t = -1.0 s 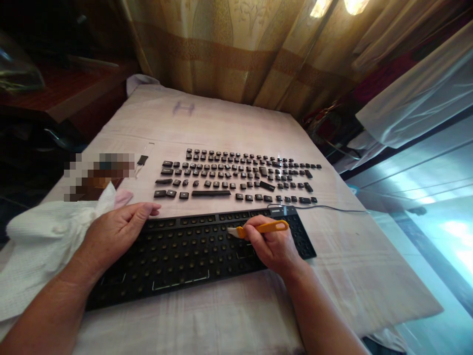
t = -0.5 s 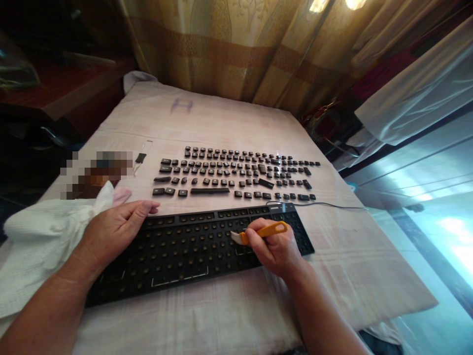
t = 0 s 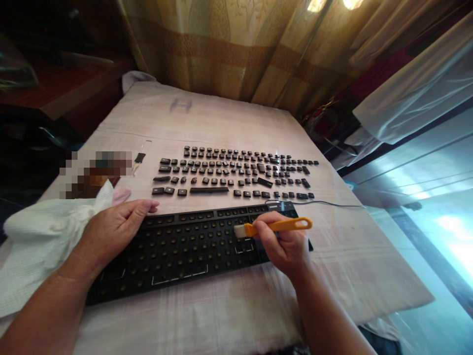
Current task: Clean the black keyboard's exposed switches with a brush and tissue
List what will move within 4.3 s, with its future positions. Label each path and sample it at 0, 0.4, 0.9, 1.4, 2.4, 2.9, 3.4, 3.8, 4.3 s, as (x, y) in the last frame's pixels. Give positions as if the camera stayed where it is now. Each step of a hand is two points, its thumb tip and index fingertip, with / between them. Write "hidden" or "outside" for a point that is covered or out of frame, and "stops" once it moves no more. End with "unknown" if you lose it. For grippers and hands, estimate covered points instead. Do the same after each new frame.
orange-handled brush: (272, 227) (254, 224) (243, 232) (246, 231) (255, 241) (264, 256) (264, 255) (273, 237) (245, 230)
right hand: (257, 221)/(252, 231) (243, 218)/(238, 223) (231, 231)/(227, 233) (234, 228)/(230, 232) (245, 236)/(240, 243) (251, 250)/(250, 263) (252, 247)/(250, 259) (257, 232)/(252, 242) (233, 226)/(229, 229)

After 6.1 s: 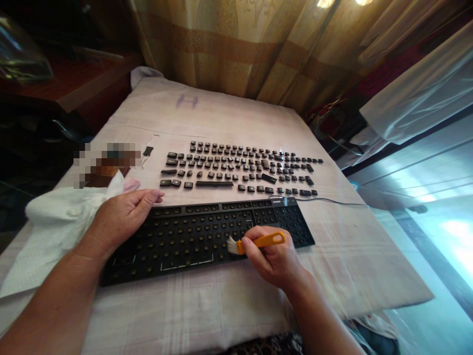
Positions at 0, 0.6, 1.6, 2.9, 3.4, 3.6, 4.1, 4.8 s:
orange-handled brush: (257, 242) (268, 232) (250, 235) (254, 223) (249, 223) (253, 223) (245, 234) (237, 237)
right hand: (246, 236)/(246, 252) (253, 226)/(249, 238) (240, 228)/(240, 242) (241, 220)/(235, 222) (237, 218)/(230, 220) (242, 217)/(237, 222) (234, 227)/(228, 230) (225, 234)/(221, 237)

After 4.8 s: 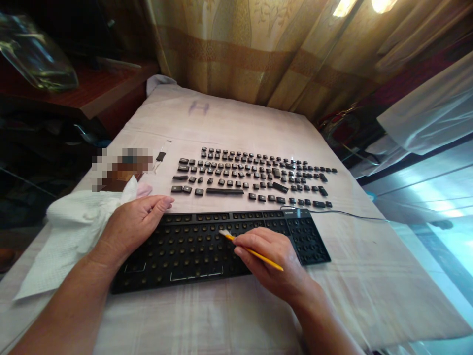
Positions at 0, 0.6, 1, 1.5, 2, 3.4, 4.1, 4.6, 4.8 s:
orange-handled brush: (251, 250) (255, 243) (264, 238) (259, 245) (264, 250) (261, 274) (266, 278) (271, 279) (275, 284)
right hand: (238, 246)/(234, 249) (244, 239)/(238, 245) (251, 234)/(245, 238) (248, 241)/(243, 250) (252, 246)/(245, 251) (247, 268)/(246, 277) (252, 270)/(250, 278) (255, 272)/(253, 279) (259, 274)/(258, 284)

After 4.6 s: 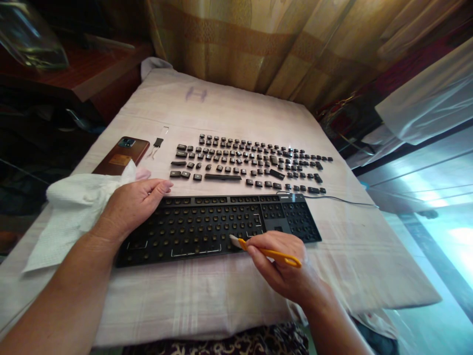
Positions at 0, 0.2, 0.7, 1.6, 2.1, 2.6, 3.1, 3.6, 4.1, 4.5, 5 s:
orange-handled brush: (265, 251) (268, 255) (255, 253) (230, 258) (258, 248) (254, 247) (281, 234) (271, 239) (292, 231) (298, 225) (308, 208)
left hand: (165, 184)/(168, 189) (166, 184)/(168, 189) (166, 185)/(169, 190) (167, 184)/(168, 191) (168, 184)/(169, 192) (169, 184)/(169, 193) (167, 185)/(169, 190) (166, 185)/(167, 191) (166, 184)/(166, 190) (165, 183)/(166, 189) (154, 181)/(159, 183)
right hand: (250, 246)/(248, 252) (254, 248)/(252, 257) (240, 244)/(237, 254) (216, 262)/(215, 266) (244, 250)/(240, 256) (242, 248)/(238, 255) (266, 234)/(260, 240) (260, 242)/(257, 249) (280, 232)/(277, 240) (281, 224)/(278, 232) (309, 197)/(297, 204)

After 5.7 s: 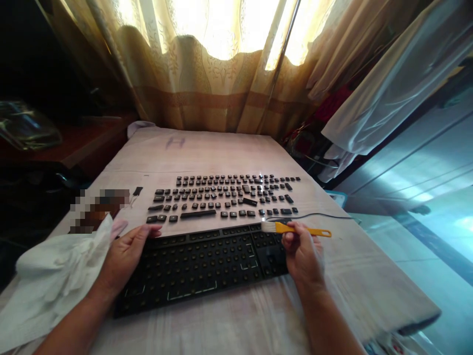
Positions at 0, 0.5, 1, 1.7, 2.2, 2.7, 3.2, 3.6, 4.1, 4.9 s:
orange-handled brush: (296, 230) (275, 224) (262, 231) (258, 237) (256, 237) (252, 244) (258, 241) (251, 253) (253, 255) (250, 259)
black keyboard without keycaps: (217, 262) (240, 255) stops
left hand: (151, 225)/(158, 230) (164, 216)/(172, 223) (159, 221)/(163, 219) (160, 222)/(164, 218) (160, 224)/(165, 220) stops
right hand: (292, 220)/(288, 226) (260, 222)/(259, 219) (251, 232)/(247, 232) (250, 238)/(246, 242) (247, 236)/(243, 238) (244, 243)/(239, 249) (249, 241)/(246, 248) (241, 252)/(239, 261) (242, 255)/(242, 265) (239, 259)/(237, 269)

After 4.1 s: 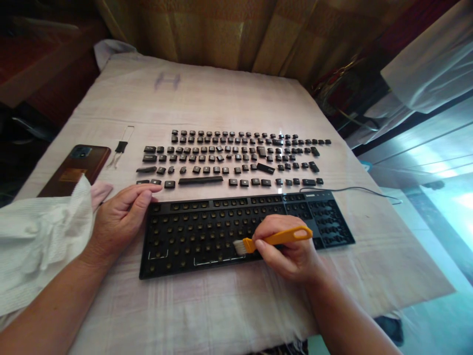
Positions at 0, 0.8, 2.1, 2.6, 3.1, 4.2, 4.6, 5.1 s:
orange-handled brush: (273, 240) (269, 245) (260, 225) (261, 225) (258, 232) (261, 237) (260, 244) (263, 246)
right hand: (258, 238)/(257, 250) (254, 242)/(250, 254) (250, 222)/(243, 225) (250, 221)/(243, 224) (246, 229)/(241, 235) (246, 230)/(244, 240) (246, 237)/(243, 249) (249, 238)/(244, 249)

